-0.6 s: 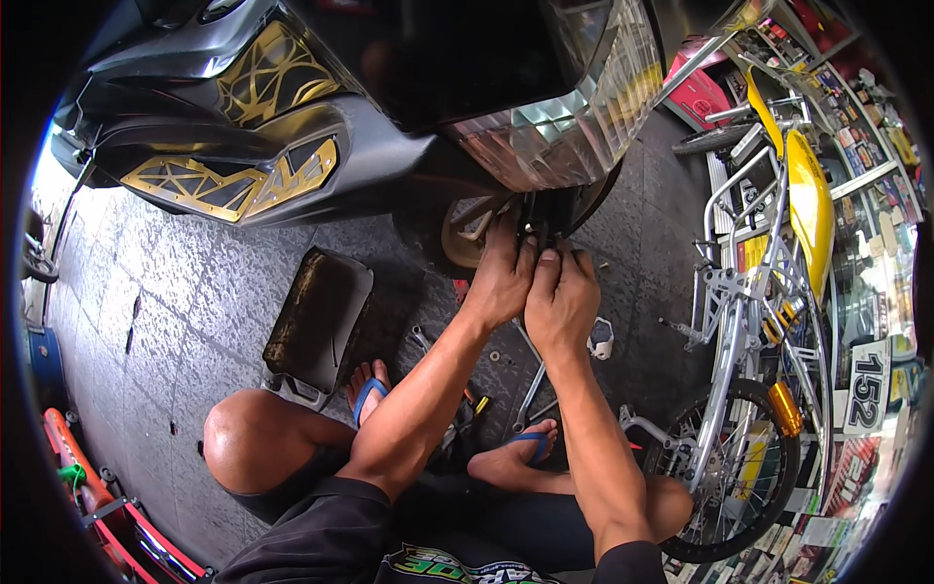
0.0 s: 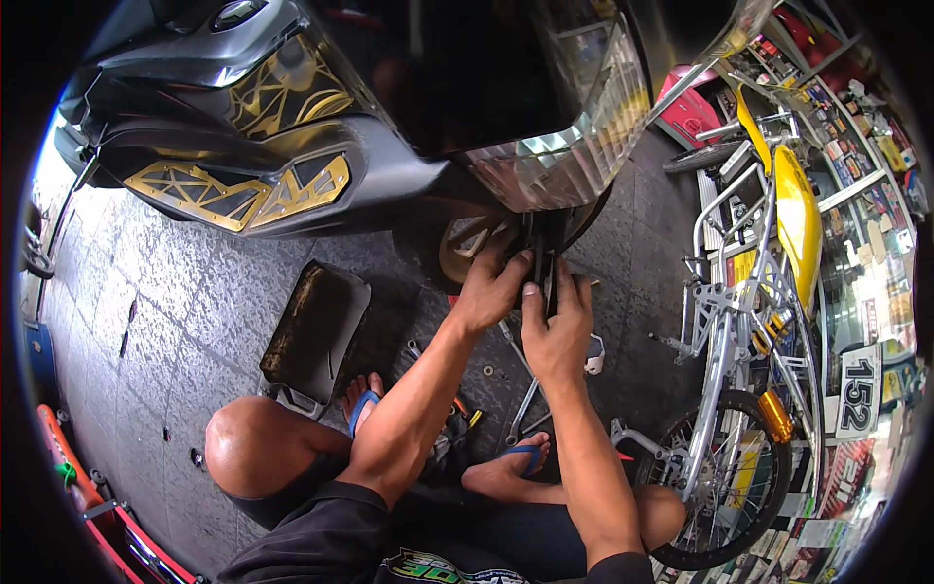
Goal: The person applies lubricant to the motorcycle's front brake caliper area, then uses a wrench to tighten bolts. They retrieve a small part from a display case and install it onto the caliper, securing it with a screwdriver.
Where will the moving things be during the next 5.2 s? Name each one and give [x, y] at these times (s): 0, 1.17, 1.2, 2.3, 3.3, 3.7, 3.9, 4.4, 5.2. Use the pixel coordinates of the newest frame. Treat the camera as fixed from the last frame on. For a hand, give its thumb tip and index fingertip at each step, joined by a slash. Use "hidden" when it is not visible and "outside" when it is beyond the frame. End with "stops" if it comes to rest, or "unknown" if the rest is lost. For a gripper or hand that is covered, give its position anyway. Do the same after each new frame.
left hand: [528, 251]/[529, 231] [516, 239]/[532, 237] [516, 239]/[532, 237] [531, 243]/[536, 233] [529, 240]/[534, 228] [527, 241]/[530, 227] [529, 239]/[531, 225] [520, 230]/[539, 237] [532, 235]/[540, 228]
right hand: [531, 285]/[560, 257] [558, 264]/[557, 256] [558, 263]/[558, 255] [545, 282]/[553, 277] [549, 280]/[551, 273] [550, 279]/[549, 279] [548, 280]/[550, 276] [521, 326]/[551, 302] [544, 298]/[575, 256]

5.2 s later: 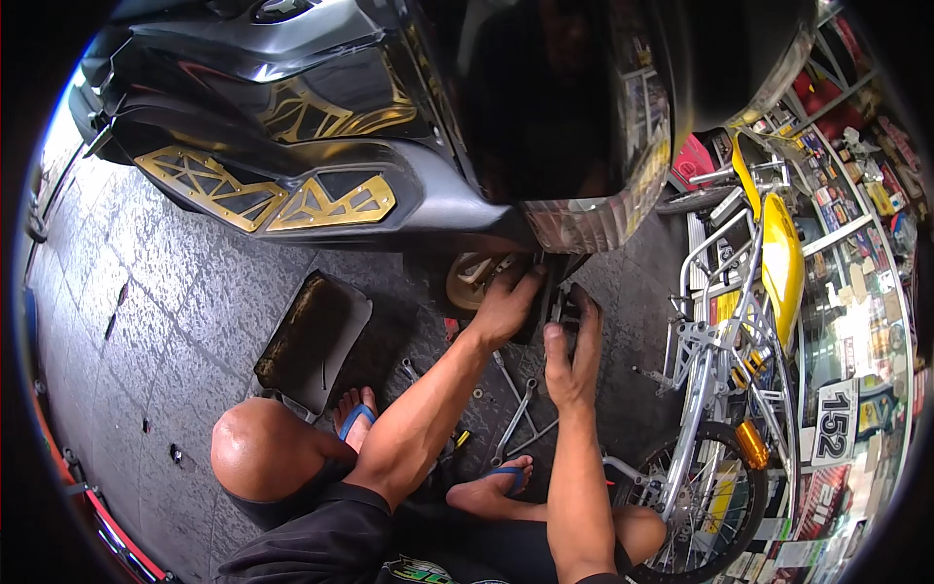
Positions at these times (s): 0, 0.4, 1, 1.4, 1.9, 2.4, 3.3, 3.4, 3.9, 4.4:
left hand: [538, 267]/[544, 261] [542, 262]/[546, 257] [541, 256]/[548, 261] [542, 253]/[547, 258] [541, 251]/[545, 254] [541, 246]/[540, 247] [545, 247]/[547, 248] [548, 248]/[548, 248] [536, 242]/[544, 258] [537, 268]/[568, 297]
right hand: [548, 326]/[577, 290] [538, 358]/[568, 280] [535, 355]/[560, 286] [532, 353]/[559, 285] [539, 349]/[568, 287] [525, 346]/[542, 350] [560, 286]/[559, 278] [566, 287]/[568, 280] [567, 308]/[574, 320] [580, 301]/[576, 320]

